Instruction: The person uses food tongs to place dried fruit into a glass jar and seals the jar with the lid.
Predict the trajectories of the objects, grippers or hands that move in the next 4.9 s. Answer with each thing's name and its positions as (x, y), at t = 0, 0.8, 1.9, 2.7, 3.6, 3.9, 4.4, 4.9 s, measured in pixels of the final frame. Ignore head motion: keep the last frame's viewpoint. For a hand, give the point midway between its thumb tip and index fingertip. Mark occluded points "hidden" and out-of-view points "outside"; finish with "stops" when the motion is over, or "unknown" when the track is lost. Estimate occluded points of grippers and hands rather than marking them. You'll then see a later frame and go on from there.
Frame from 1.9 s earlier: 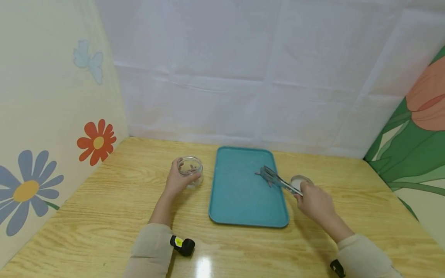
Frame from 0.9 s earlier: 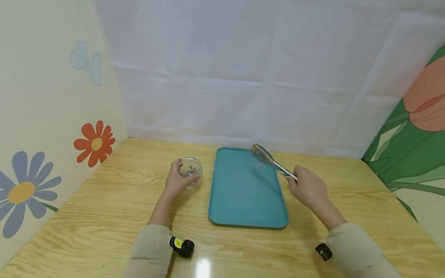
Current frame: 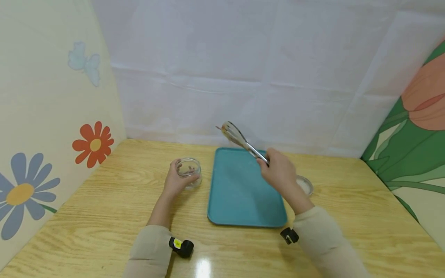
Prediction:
metal food tongs: (250, 148) (220, 150) (210, 169) (212, 169) (236, 154) (255, 151) (286, 154) (315, 160)
pinch of dried fruit: (222, 130) (197, 132) (185, 155) hidden hidden hidden hidden hidden
right hand: (255, 163) (225, 165) (214, 180) (215, 181) (237, 167) (255, 164) (285, 167) (313, 172)

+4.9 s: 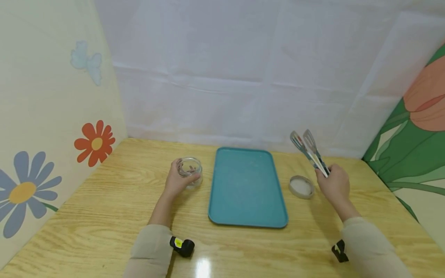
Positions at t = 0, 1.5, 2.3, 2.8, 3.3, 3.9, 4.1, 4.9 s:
metal food tongs: (316, 160) (336, 182) (336, 185) stops
right hand: (315, 172) (335, 193) (332, 200) (332, 200) (332, 195) (306, 173) (298, 180) (294, 190)

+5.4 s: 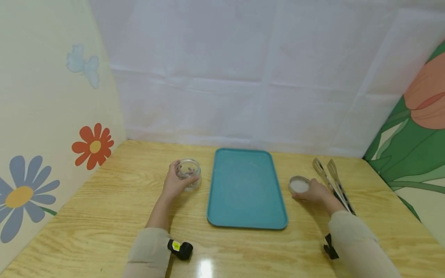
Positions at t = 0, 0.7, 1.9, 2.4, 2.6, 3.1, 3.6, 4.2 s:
glass jar: (188, 173) (188, 173) (207, 168) (222, 170) (226, 171) (231, 174) (234, 176) (241, 181)
round white jar lid: (300, 185) (303, 184) (279, 167) (262, 168) (257, 168) (254, 167) (252, 160) (239, 169)
left hand: (181, 168) (181, 167) (201, 161) (216, 164) (219, 166) (224, 169) (229, 170) (236, 173)
right hand: (295, 191) (297, 188) (274, 169) (256, 170) (251, 170) (247, 168) (243, 155) (228, 165)

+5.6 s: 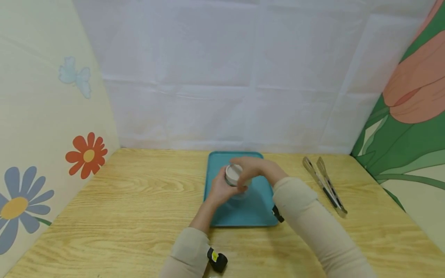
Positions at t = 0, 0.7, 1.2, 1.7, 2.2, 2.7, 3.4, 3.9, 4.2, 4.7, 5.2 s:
right hand: (225, 172) (225, 172) (225, 172) (227, 171) (226, 172) (227, 175) (225, 168) (226, 169) (226, 169) (226, 169) (224, 163)

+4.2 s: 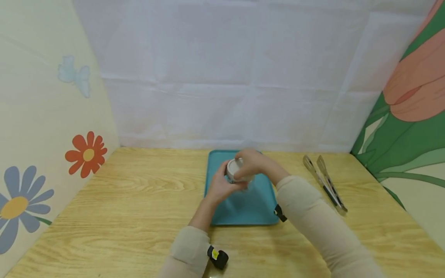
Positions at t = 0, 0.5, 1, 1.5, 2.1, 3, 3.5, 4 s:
glass jar: (238, 179) (235, 177) (235, 176) (237, 178) (237, 179) (193, 166) (180, 172) (177, 175)
round white jar lid: (236, 168) (234, 167) (233, 164) (236, 168) (235, 169) (191, 157) (178, 163) (175, 168)
left hand: (233, 172) (231, 169) (230, 167) (233, 171) (233, 171) (185, 160) (171, 166) (167, 169)
right hand: (227, 168) (227, 168) (225, 162) (229, 167) (228, 168) (245, 150) (256, 157) (258, 164)

